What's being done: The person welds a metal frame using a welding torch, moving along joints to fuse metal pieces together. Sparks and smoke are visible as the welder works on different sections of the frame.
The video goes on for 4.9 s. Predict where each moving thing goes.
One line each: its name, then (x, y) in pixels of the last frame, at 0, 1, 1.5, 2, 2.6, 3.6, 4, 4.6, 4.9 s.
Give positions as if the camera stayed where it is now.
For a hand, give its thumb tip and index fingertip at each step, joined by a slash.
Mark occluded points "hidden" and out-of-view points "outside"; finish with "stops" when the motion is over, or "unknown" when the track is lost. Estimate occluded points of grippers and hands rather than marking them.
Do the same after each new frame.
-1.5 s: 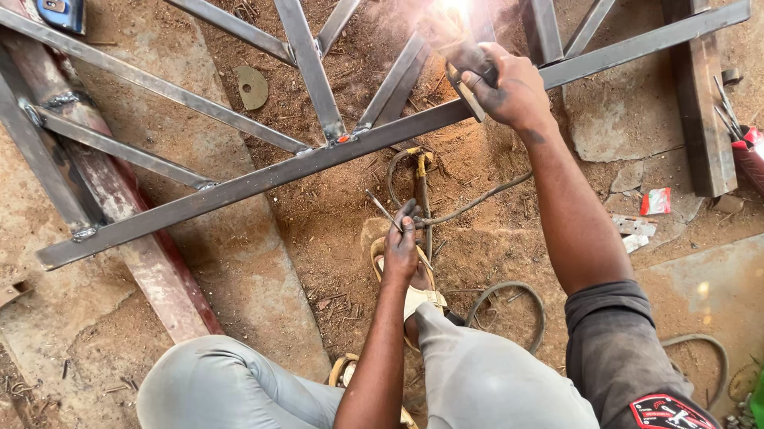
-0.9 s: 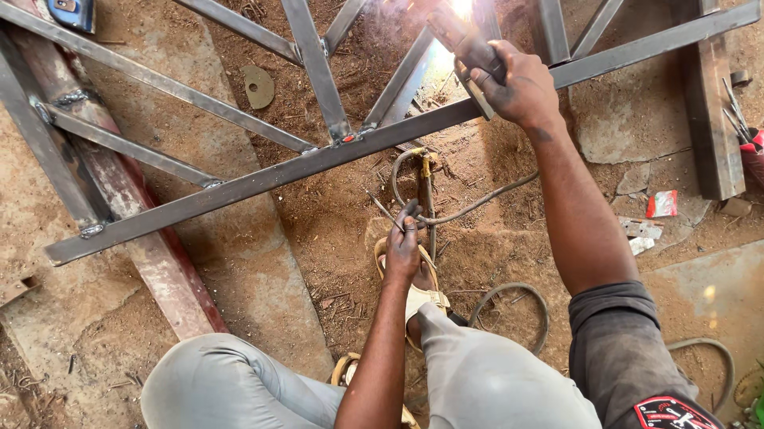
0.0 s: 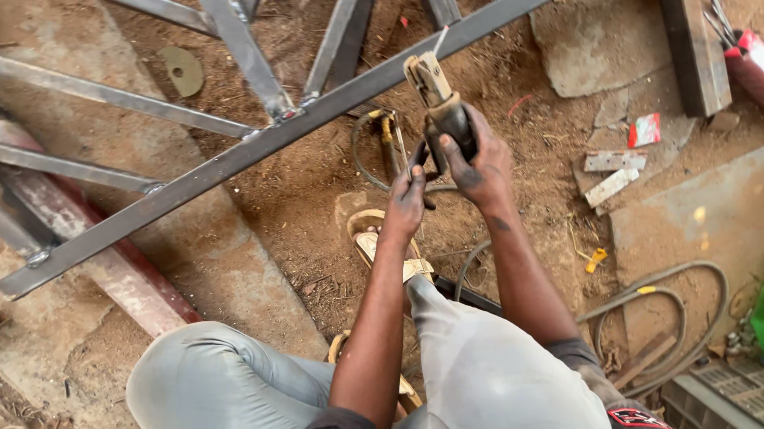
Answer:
welding electrode holder: (443, 110) (453, 100) (447, 101) (446, 101) (448, 98) (447, 97) (448, 97) (480, 95) (450, 99)
long thin welding rod: (402, 148) (411, 120) (409, 124) (408, 124) (413, 126) (413, 125) (413, 125) (424, 135) (417, 133)
left hand: (418, 167)/(419, 151) (429, 142)/(433, 135) (427, 147)/(422, 137) (428, 144)/(425, 129) (428, 148)/(424, 140) (427, 149)/(425, 142) (425, 147)/(424, 139) (426, 160)/(431, 138) (430, 156)/(435, 158)
right hand: (440, 137)/(463, 103) (450, 118)/(469, 87) (446, 126)/(464, 88) (444, 123)/(460, 88) (448, 121)/(463, 85) (446, 120)/(464, 86) (447, 119)/(464, 86) (488, 102)/(471, 95) (446, 142)/(475, 115)

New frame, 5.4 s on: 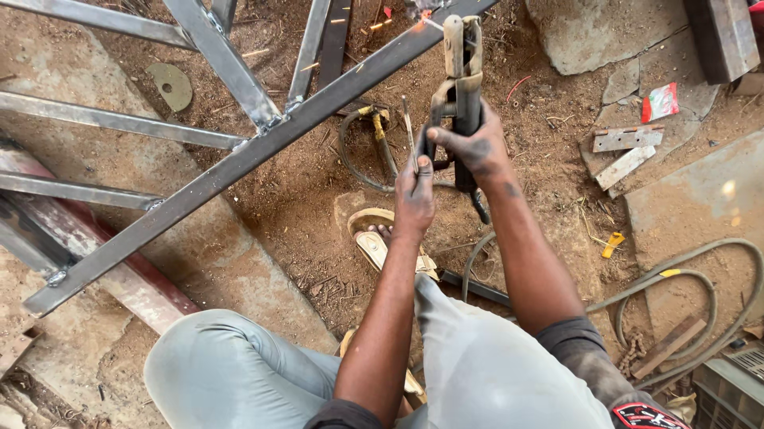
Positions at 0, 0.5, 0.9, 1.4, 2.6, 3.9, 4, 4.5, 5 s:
left hand: (424, 152)/(420, 126) (421, 151)/(426, 141) (422, 150)/(427, 144) (422, 151)/(421, 127) (422, 154)/(427, 141) (424, 145)/(420, 120) (424, 150)/(419, 126) stops
right hand: (429, 139)/(448, 106) (421, 125)/(444, 95) (421, 122)/(443, 91) (426, 124)/(448, 96) (427, 125)/(453, 99) (426, 119)/(450, 84) (428, 119)/(451, 84) (430, 117)/(450, 84) (434, 121)/(458, 92)

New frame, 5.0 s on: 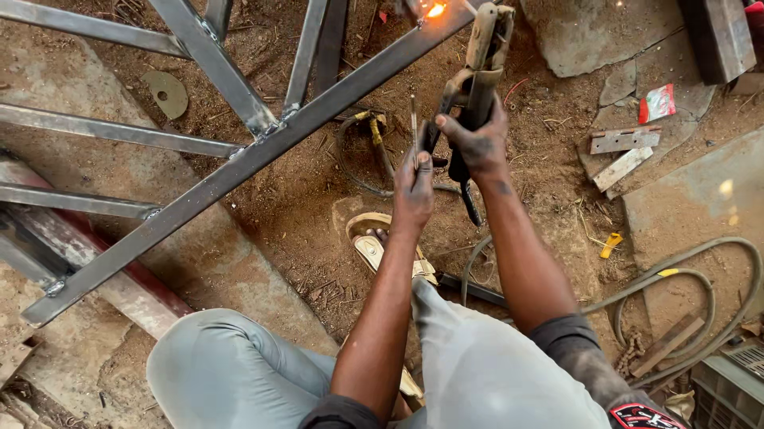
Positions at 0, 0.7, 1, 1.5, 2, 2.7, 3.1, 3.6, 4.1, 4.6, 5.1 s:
welding electrode holder: (479, 86) (449, 111) (422, 121) (397, 115) (410, 118) (350, 80) outside outside outside outside outside
long thin welding rod: (414, 129) (412, 150) (393, 174) (387, 178) (409, 182) (381, 144) (464, 64) outside outside outside outside
left hand: (423, 153)/(425, 130) (427, 173)/(425, 151) (416, 172)/(418, 152) (410, 165)/(421, 152) (445, 176)/(481, 187) (399, 129)/(444, 146) (478, 41)/(484, 59) outside outside outside outside
right hand: (438, 120)/(462, 92) (443, 141)/(458, 112) (432, 159)/(438, 119) (415, 152)/(420, 93) (428, 132)/(430, 71) (361, 98)/(378, 48) outside outside outside outside outside

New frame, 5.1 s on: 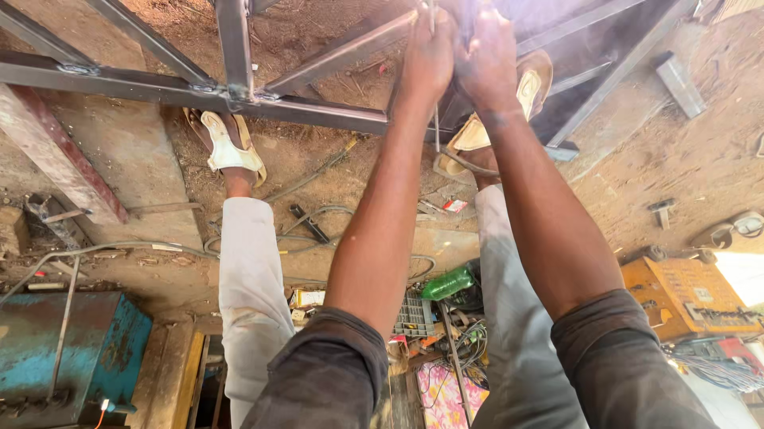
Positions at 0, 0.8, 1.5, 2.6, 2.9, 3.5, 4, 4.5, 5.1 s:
welding electrode holder: (461, 14) (462, 15) (459, 12) (463, 14) (463, 14) (445, 27) (391, 111) (418, 91) (421, 87)
long thin welding rod: (432, 24) (434, 25) (430, 22) (435, 24) (434, 25) (420, 36) (367, 121) (388, 93) (398, 93)
left hand: (443, 19)/(438, 8) (442, 14)/(448, 26) (441, 19)/(431, 8) (445, 19)/(423, 10) (444, 18)/(424, 7) (435, 38)/(433, 38) (381, 139)/(389, 137) (403, 107)/(399, 98) (408, 108)/(398, 91)
right hand: (446, 25)/outside (449, 24)/(467, 1) (449, 25)/outside (450, 21)/outside (452, 24)/outside (442, 44)/(464, 6) (385, 146)/(412, 114) (407, 112)/(432, 80) (410, 111)/(432, 75)

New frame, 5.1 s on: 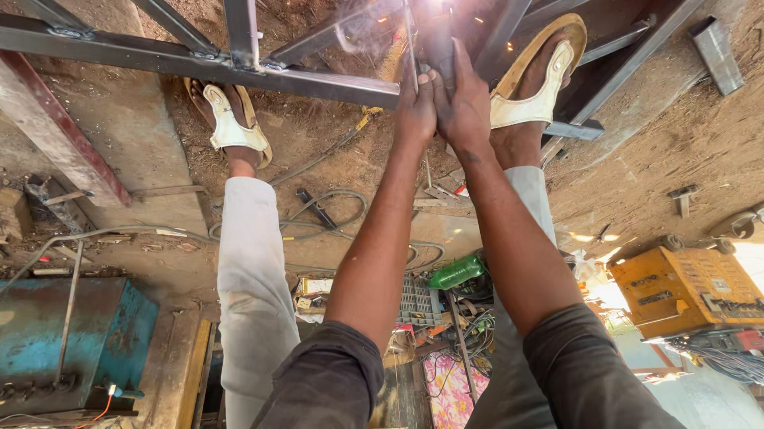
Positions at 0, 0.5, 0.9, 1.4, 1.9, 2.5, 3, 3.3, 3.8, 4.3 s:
welding electrode holder: (438, 50) (438, 47) (436, 42) (442, 38) (443, 41) (434, 43) (439, 53) (438, 57) (441, 69) (392, 94)
long thin welding rod: (413, 60) (410, 57) (411, 52) (413, 49) (416, 51) (406, 56) (413, 65) (419, 69) (392, 73) (360, 136)
left hand: (424, 75)/(413, 59) (423, 70)/(422, 64) (428, 63)/(425, 65) (427, 63)/(431, 65) (428, 61)/(431, 59) (427, 75)/(431, 78) (426, 81)/(427, 84) (425, 87)/(413, 69) (414, 87)/(417, 93) (368, 148)/(373, 140)
right hand: (428, 73)/(452, 34) (430, 71)/(454, 34) (430, 68)/(458, 26) (433, 62)/(459, 18) (436, 59)/(454, 36) (429, 84)/(451, 43) (432, 84)/(461, 48) (435, 84)/(459, 51) (438, 90)/(452, 62) (374, 119)/(393, 101)

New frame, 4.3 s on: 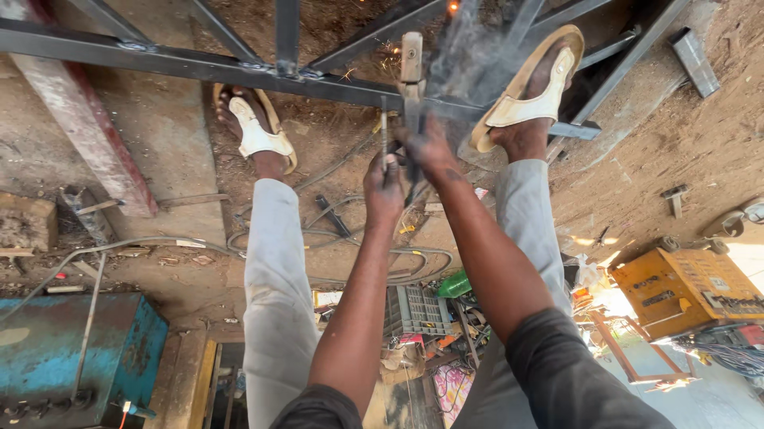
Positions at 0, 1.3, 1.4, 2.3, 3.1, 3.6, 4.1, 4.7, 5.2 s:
welding electrode holder: (412, 105) (402, 140) (405, 142) (439, 135) (444, 8) outside outside outside outside
long thin welding rod: (384, 143) (277, 127) (258, 125) hidden hidden hidden hidden hidden hidden
left hand: (393, 154)/(396, 147) (299, 118)/(298, 122) (293, 115)/(293, 110) (432, 171)/(423, 139) (456, 49)/(420, 28) (467, 42)/(415, 11) (532, 17)/outside (468, 14)/outside (474, 15)/outside
right hand: (396, 128)/(413, 112) (405, 180)/(395, 145) (402, 182)/(399, 146) (421, 159)/(455, 136) (433, 37)/(468, 18) (430, 38)/(460, 9) (513, 19)/outside (432, 13)/outside (436, 17)/outside

